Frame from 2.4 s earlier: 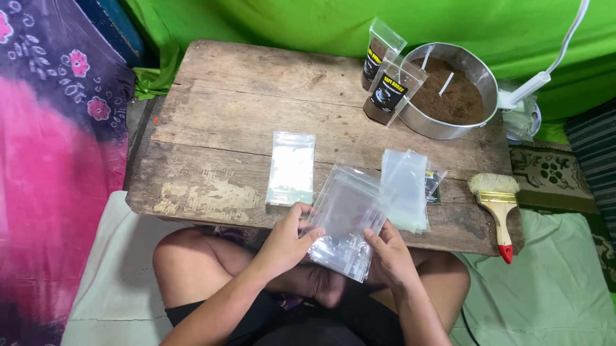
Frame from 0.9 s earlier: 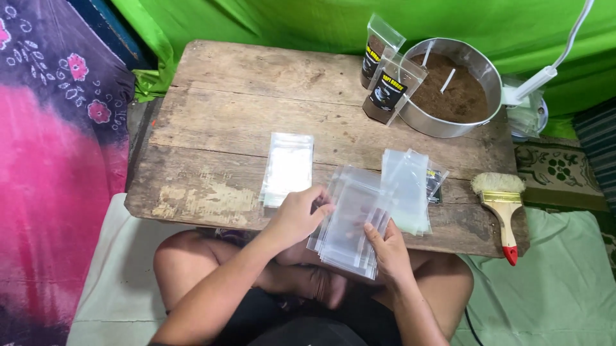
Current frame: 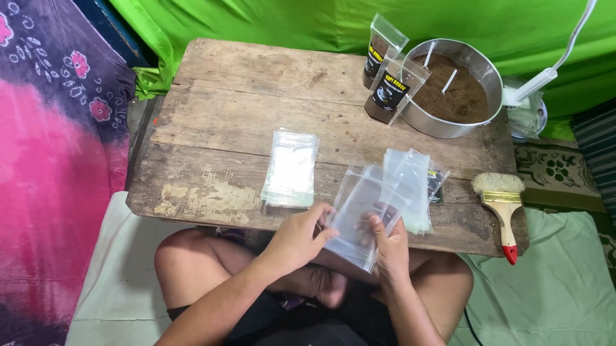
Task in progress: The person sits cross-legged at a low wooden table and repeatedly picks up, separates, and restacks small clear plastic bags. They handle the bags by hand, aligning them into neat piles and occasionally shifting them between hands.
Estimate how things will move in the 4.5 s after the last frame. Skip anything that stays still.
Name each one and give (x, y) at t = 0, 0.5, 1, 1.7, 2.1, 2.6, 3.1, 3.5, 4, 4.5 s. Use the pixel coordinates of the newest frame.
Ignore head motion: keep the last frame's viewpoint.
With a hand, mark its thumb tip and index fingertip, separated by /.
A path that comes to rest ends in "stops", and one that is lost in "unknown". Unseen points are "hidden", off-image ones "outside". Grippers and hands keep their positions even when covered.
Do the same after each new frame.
left hand: (332, 234)/(331, 213) (250, 130)/(262, 138) (308, 143)/(312, 144) (295, 179)/(300, 185) (269, 154)/(266, 149) (334, 238)/(319, 215) (316, 219)/(317, 207) (239, 112)/(237, 104) (296, 166)/(298, 155) (321, 233)/(327, 216)
right hand: (375, 215)/(378, 207) (393, 217)/(389, 206) (386, 220)/(383, 208) (371, 218)/(368, 207) (374, 218)/(372, 207) (369, 216)/(372, 206) (381, 214)/(379, 204) (389, 218)/(388, 206) (390, 216)/(391, 205) (378, 216)/(381, 206)

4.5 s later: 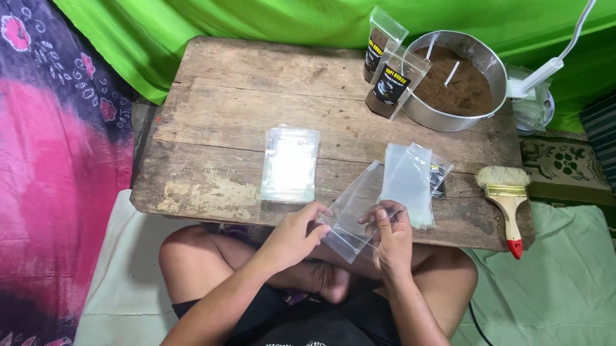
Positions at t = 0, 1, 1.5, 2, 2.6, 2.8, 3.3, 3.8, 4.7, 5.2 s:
neat stack of clear plastic bags: (290, 165) (290, 165) (290, 165) (290, 165) (290, 165) (290, 165) (292, 169) (301, 165) (307, 184) (311, 180)
loose bunch of clear plastic bags: (359, 211) (336, 228) (358, 229) (345, 193) (351, 164) (350, 161) hidden hidden hidden hidden
left hand: (324, 231)/(329, 214) (312, 210)/(305, 206) (269, 141)/(268, 130) (273, 180)/(256, 159) (252, 174)/(248, 166) (249, 173)/(248, 165) (264, 171)/(264, 170) (288, 182)/(279, 155) (284, 193)/(279, 178) (291, 191)/(282, 176)
right hand: (381, 214)/(383, 204) (355, 224)/(359, 217) (372, 219)/(370, 216) (355, 194)/(362, 180) (351, 165)/(358, 155) (351, 164)/(359, 153) (310, 176)/(330, 146) (309, 175)/(342, 144) (338, 196)/(338, 176) (337, 196)/(339, 173)

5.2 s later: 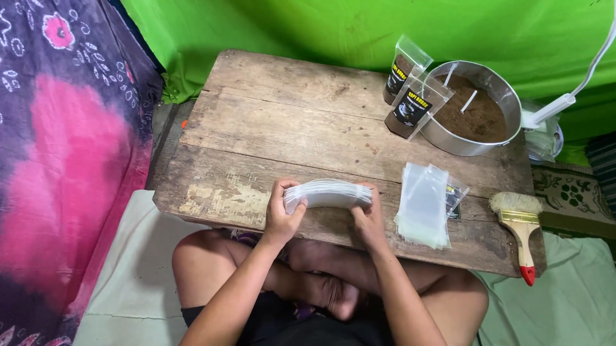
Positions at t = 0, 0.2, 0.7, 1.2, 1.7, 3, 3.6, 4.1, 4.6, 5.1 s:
neat stack of clear plastic bags: (328, 192) (327, 192) (326, 186) (327, 188) (329, 188) (328, 189) (308, 186) (309, 175) stops
left hand: (307, 202)/(300, 186) (302, 203)/(295, 184) (301, 201)/(297, 185) (302, 202)/(299, 187) (303, 202)/(301, 190) (306, 200)/(293, 170) (286, 218)/(283, 208) (273, 221)/(278, 223) (395, 198)/(385, 193) (404, 202)/(394, 194)
right hand: (352, 209)/(355, 187) (354, 208)/(354, 186) (352, 194)/(356, 177) (353, 201)/(363, 167) (356, 205)/(379, 154) (350, 210)/(354, 189) (325, 163)/(319, 149) (339, 155)/(329, 123) (450, 220)/(451, 213) (430, 222)/(438, 211)

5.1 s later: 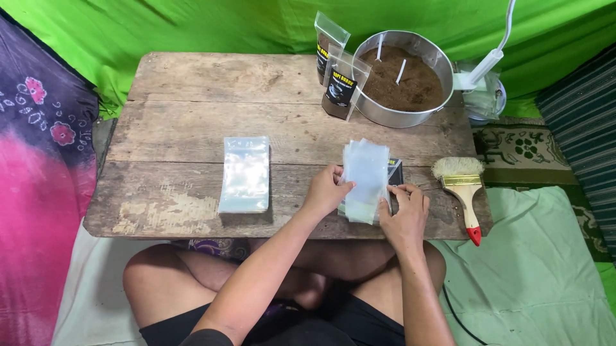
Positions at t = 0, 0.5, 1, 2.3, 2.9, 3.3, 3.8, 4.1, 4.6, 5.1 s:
loose bunch of clear plastic bags: (366, 182) (358, 186) (337, 209) (330, 199) (340, 205) (334, 210) (323, 206) (323, 208) (330, 211) (322, 212)
left hand: (352, 186)/(344, 179) (333, 183)/(332, 183) (290, 200)/(290, 193) (290, 195)/(278, 178) (203, 123)/(214, 122) (259, 130)/(267, 135) (305, 217)/(289, 202) (249, 192)/(251, 185) (226, 171)/(223, 158) (225, 181)/(214, 168)
right hand: (380, 202)/(387, 189) (393, 195)/(393, 182) (351, 213)/(352, 205) (343, 202)/(344, 199) (349, 206)/(352, 199) (341, 211)/(345, 213) (338, 207)/(340, 202) (339, 204)/(334, 198) (344, 213)/(342, 196) (333, 213)/(333, 199)

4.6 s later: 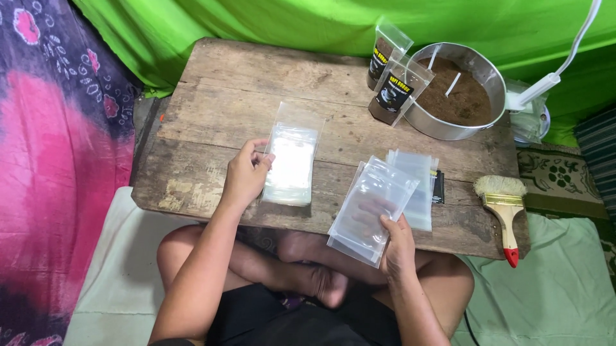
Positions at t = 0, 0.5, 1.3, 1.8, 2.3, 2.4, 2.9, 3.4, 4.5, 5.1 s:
loose bunch of clear plastic bags: (372, 210) (366, 211) (361, 210) (355, 216) (363, 218) (359, 224) (374, 215) (370, 213) (341, 240) (356, 214)
left hand: (272, 159)/(269, 145) (267, 169)/(258, 154) (296, 196)/(293, 183) (299, 198)/(296, 200) (281, 202)/(267, 178) (287, 205)/(278, 174) (280, 177)/(276, 152) (300, 194)/(284, 165) (338, 207)/(354, 194) (276, 177)/(278, 178)
right hand: (383, 215)/(381, 198) (371, 213)/(371, 200) (363, 214)/(367, 203) (365, 220)/(364, 213) (363, 221)/(368, 217) (360, 231)/(366, 226) (388, 214)/(379, 209) (379, 215)/(377, 204) (352, 243)/(349, 228) (371, 217)/(370, 206)

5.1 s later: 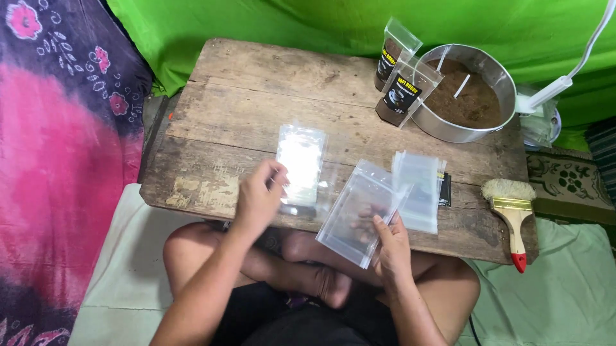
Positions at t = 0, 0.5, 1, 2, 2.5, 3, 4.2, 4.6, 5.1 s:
loose bunch of clear plastic bags: (362, 213) (367, 215) (365, 216) (376, 215) (368, 215) (361, 217) (351, 192) (307, 177) hidden
left hand: (283, 173)/(285, 174) (287, 172)/(283, 161) (302, 191)/(301, 194) (281, 164)/(285, 139) (280, 125)/(284, 121) (322, 124)/(321, 113) (298, 161)/(304, 149) (300, 114)/(308, 103) (283, 150)/(277, 157)
right hand: (377, 217)/(376, 206) (379, 222)/(381, 210) (381, 220)/(378, 212) (396, 215)/(391, 209) (387, 216)/(381, 211) (376, 216)/(376, 216) (346, 200)/(354, 192) (311, 191)/(318, 174) (327, 166)/(330, 158)

